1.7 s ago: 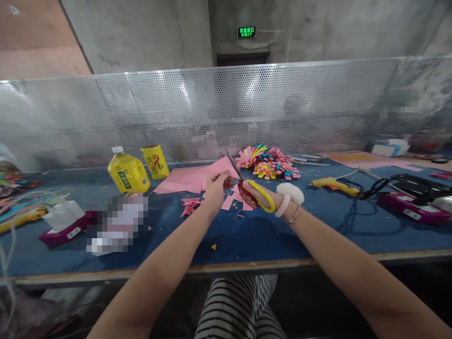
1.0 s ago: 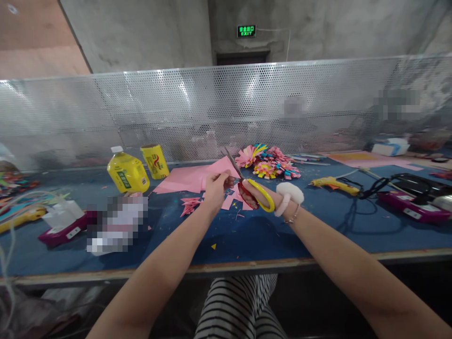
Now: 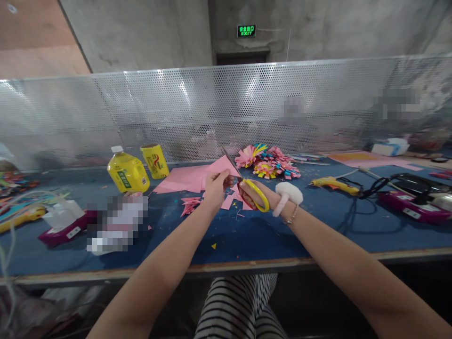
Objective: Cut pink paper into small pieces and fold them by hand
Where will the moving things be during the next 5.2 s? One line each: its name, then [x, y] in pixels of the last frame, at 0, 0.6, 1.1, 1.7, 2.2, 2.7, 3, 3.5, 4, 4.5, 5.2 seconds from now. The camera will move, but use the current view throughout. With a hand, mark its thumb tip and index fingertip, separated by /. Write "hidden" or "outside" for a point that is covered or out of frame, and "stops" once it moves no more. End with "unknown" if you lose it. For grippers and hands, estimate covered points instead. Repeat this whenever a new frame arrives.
yellow and red handled scissors: [243, 181] [246, 181] [246, 181] [255, 175] [265, 166] [269, 165] [263, 168] [254, 174] [257, 174] stops
small pink paper piece: [224, 168] [227, 169] [226, 169] [233, 174] [239, 179] [240, 180] [240, 179] [234, 174] [234, 174] [239, 189] [238, 182]
left hand: [231, 169]/[232, 176] [233, 173]/[234, 178] [233, 173]/[234, 178] [239, 177]/[238, 183] [246, 185]/[243, 192] [247, 185]/[245, 193] [246, 184]/[243, 191] [241, 178]/[240, 182] [242, 180]/[242, 186] [242, 184]/[240, 182] [242, 179]/[238, 179]
right hand: [237, 183]/[245, 197] [243, 177]/[247, 192] [242, 179]/[248, 193] [243, 175]/[250, 183] [248, 173]/[257, 173] [251, 170]/[260, 171] [249, 175]/[255, 174] [241, 183]/[249, 179] stops

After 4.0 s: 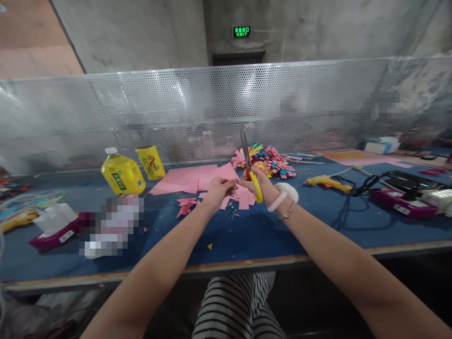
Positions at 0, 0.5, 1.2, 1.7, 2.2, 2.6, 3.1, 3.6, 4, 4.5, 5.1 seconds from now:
yellow and red handled scissors: [251, 173] [253, 171] [252, 172] [256, 168] [261, 166] [258, 170] [246, 181] [246, 180] [247, 181] [246, 180] [242, 184]
small pink paper piece: [230, 174] [235, 188] [233, 182] [237, 184] [238, 174] [230, 176] [224, 171] [222, 168] [224, 171] [228, 174] [224, 172]
left hand: [238, 180]/[237, 186] [237, 184]/[236, 181] [237, 179]/[234, 179] [244, 185]/[242, 185] [236, 180]/[232, 171] [235, 179]/[233, 175] [223, 167]/[225, 174] [228, 170]/[227, 178] [219, 165]/[226, 178] [226, 168]/[229, 179] [220, 168]/[223, 177]
right hand: [236, 183]/[247, 177] [241, 180]/[248, 176] [239, 181]/[247, 180] [242, 176]/[249, 175] [244, 176]/[250, 172] [243, 171]/[250, 177] [241, 181]/[248, 191] [241, 183]/[247, 193] [242, 183]/[246, 193] [241, 183]/[247, 191] [237, 185]/[243, 195]

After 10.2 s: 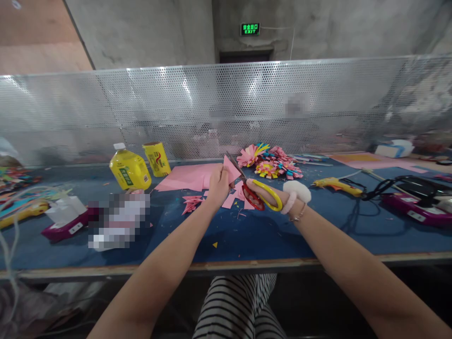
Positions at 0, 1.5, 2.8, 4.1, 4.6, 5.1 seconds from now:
yellow and red handled scissors: [249, 184] hidden hidden [261, 184] [263, 198] [263, 198]
small pink paper piece: [231, 170] hidden [234, 173] [234, 175] [239, 181] [242, 183]

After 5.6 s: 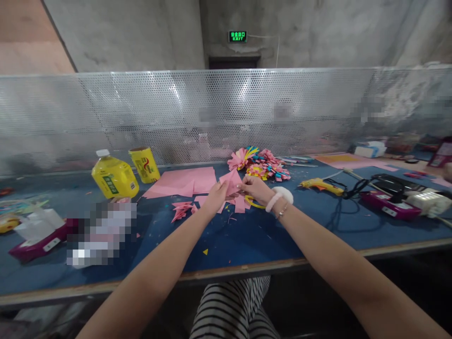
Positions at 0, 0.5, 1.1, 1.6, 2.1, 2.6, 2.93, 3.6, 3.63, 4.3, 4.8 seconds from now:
small pink paper piece: [231, 183] [232, 186] [236, 188] [235, 187] [234, 187] [233, 186] [233, 186] [233, 186] [234, 186] [236, 190] [236, 190]
left hand: [233, 183]/[233, 184] [230, 184]/[229, 185] [230, 192]/[233, 188] [224, 195]/[235, 195] [224, 191]/[227, 185] [234, 188]/[229, 184] [232, 189]/[226, 187] [232, 189]/[226, 188] [232, 190]/[226, 188] [238, 192]/[232, 190] [236, 186]/[230, 189]
right hand: [236, 186]/[245, 187] [238, 188]/[240, 182] [243, 184]/[241, 182] [240, 184]/[240, 181] [240, 185]/[240, 180] [239, 185]/[239, 181] [239, 188]/[238, 181] [239, 185]/[237, 181] [239, 185]/[237, 181] [238, 187]/[239, 190] [238, 186]/[240, 187]

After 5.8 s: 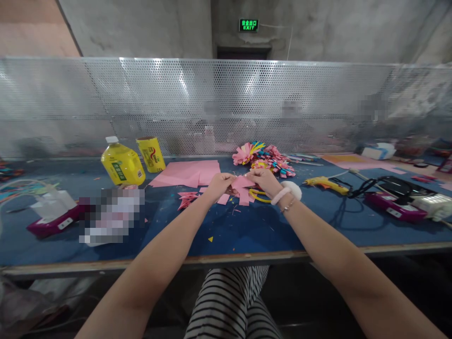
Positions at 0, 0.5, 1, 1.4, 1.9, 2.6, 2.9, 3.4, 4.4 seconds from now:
left hand: [240, 176]/[236, 182] [234, 174]/[231, 183] [241, 182]/[239, 181] [239, 180]/[233, 179] [238, 185]/[239, 182] [240, 177]/[234, 179] [241, 178]/[235, 179] [242, 178]/[238, 180] [242, 186]/[241, 178]
right hand: [246, 177]/[246, 180] [247, 177]/[242, 178] [248, 182]/[245, 180] [241, 182]/[241, 173] [244, 183]/[237, 173] [240, 180]/[245, 188] [242, 181]/[248, 186] [239, 184]/[246, 186] [241, 184]/[241, 178]

